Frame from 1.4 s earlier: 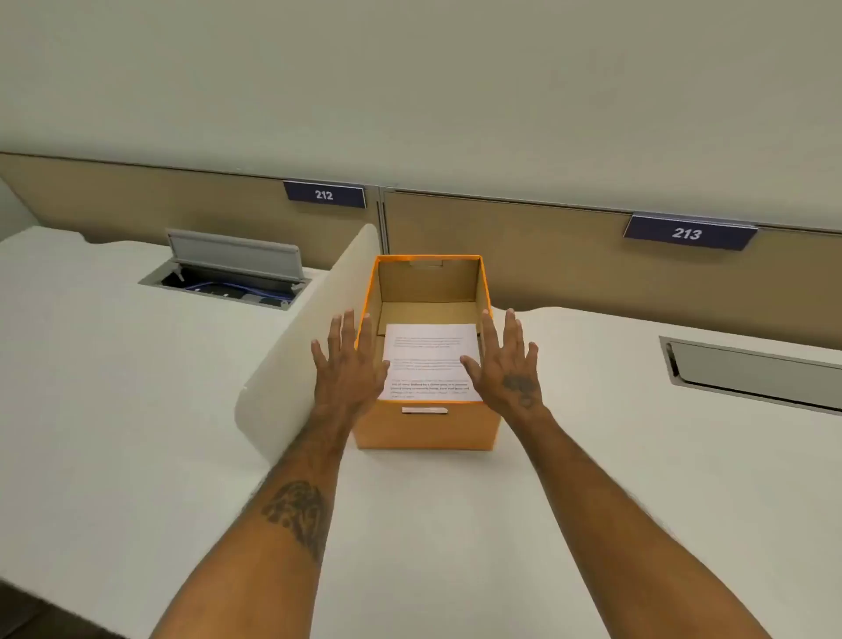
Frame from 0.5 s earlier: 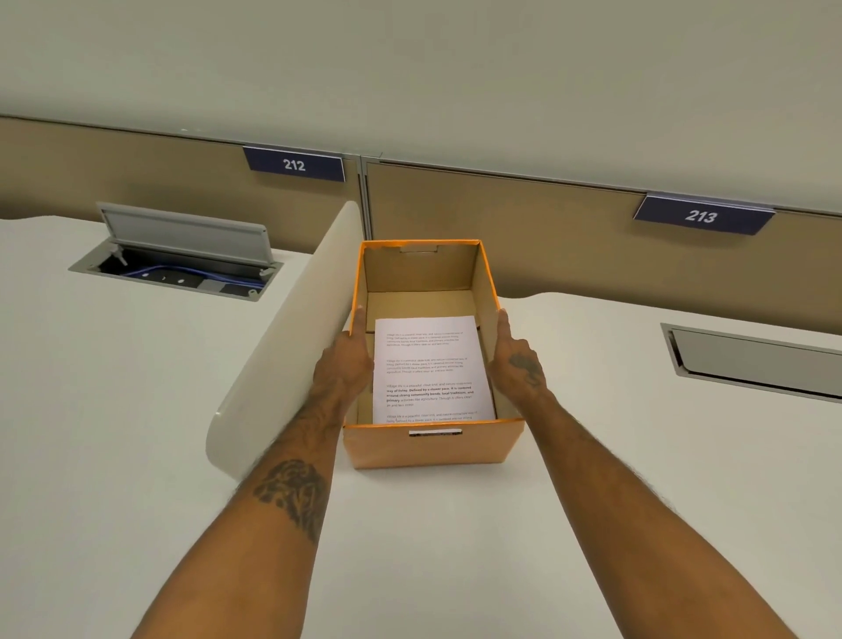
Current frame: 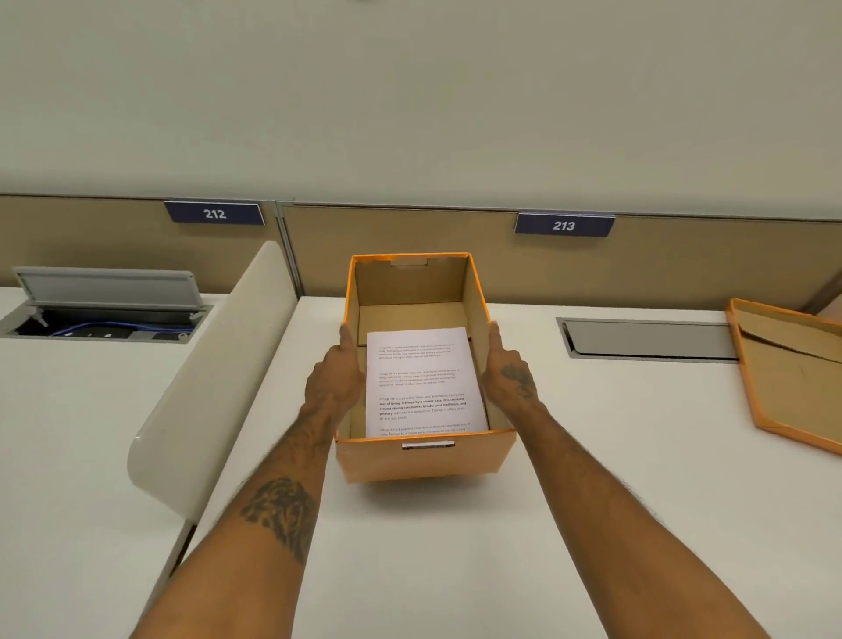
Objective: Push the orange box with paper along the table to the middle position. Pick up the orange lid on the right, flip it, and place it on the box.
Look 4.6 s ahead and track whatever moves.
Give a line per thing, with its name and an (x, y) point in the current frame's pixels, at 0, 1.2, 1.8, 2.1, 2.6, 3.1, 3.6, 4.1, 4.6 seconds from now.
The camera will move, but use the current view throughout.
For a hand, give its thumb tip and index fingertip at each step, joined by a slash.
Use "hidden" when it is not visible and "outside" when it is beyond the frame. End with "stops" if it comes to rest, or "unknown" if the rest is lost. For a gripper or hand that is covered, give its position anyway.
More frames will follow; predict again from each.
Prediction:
orange cardboard box with paper inside: (421, 369) (670, 494) stops
orange box lid: (793, 375) (793, 375) (793, 375) (793, 375) (793, 375) (793, 375) (793, 375) (802, 386) (804, 395)
left hand: (354, 374)/(338, 326) (575, 478)/(557, 442) (583, 479)/(552, 439) (622, 444)/(593, 382) (693, 411)/(667, 348) (826, 396)/(798, 343) (833, 390)/(800, 349) (789, 401)/(766, 374) (763, 399)/(757, 379)
right hand: (487, 372)/(498, 324) (748, 496)/(745, 473) (740, 510)/(744, 483) (724, 466)/(760, 418) (781, 434)/(807, 380) outside outside outside outside

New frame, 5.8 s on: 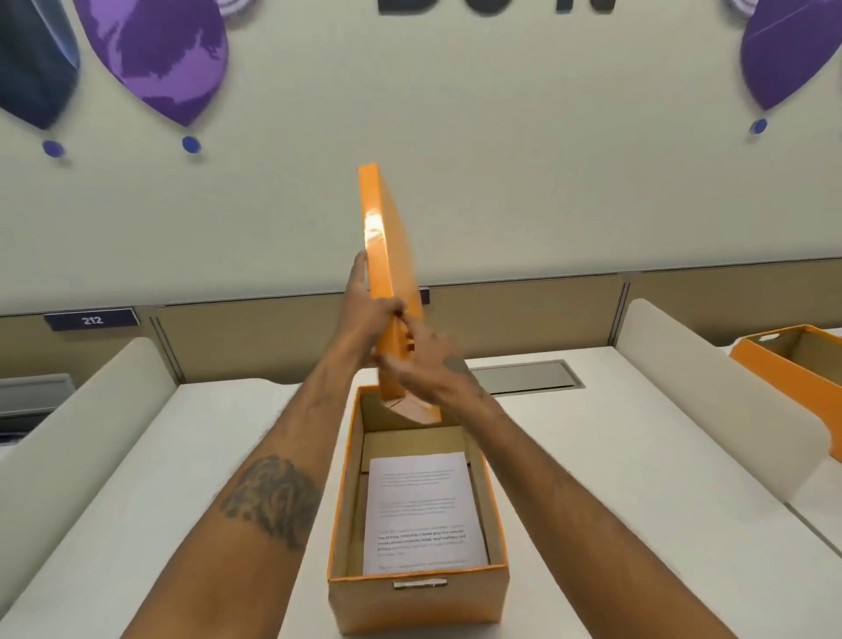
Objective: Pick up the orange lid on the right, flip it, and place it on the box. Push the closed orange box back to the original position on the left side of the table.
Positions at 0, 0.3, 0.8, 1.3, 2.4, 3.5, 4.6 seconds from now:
orange cardboard box with paper inside: (417, 514) (417, 514) (417, 514) (417, 514) (417, 514) (385, 589) outside
orange box lid: (392, 283) (413, 343) (412, 426) (416, 462) (414, 475) (413, 471) (187, 430)
left hand: (403, 301)/(373, 250) (362, 346)/(361, 314) (364, 423)/(352, 407) (369, 456)/(350, 439) (386, 473)/(362, 443) (372, 471)/(341, 460) (121, 437)/(102, 426)
right hand: (370, 351)/(392, 312) (454, 338)/(480, 333) (471, 408)/(474, 401) (472, 444)/(479, 435) (437, 474)/(459, 440) (453, 468)/(477, 451) (215, 424)/(249, 406)

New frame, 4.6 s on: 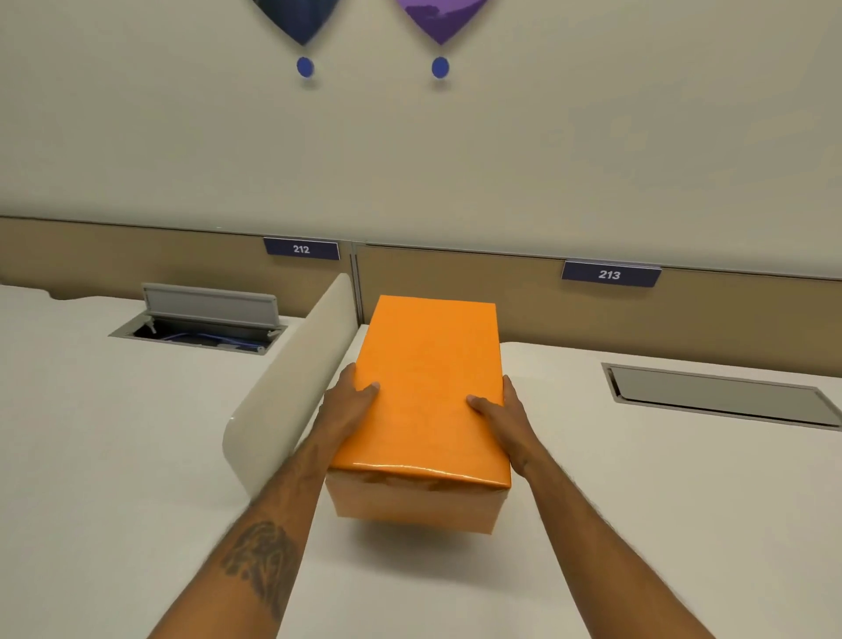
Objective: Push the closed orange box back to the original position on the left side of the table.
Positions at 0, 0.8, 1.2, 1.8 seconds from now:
orange cardboard box with paper inside: (416, 507) (352, 404) (355, 392) (357, 385)
orange box lid: (428, 386) (376, 340) (379, 333) (375, 328)
left hand: (374, 380)/(349, 363) (340, 337)/(318, 326) (342, 333)/(331, 327) (363, 337)/(346, 322)
right hand: (471, 391)/(492, 375) (405, 341)/(429, 334) (407, 336)/(432, 329) (406, 330)/(432, 326)

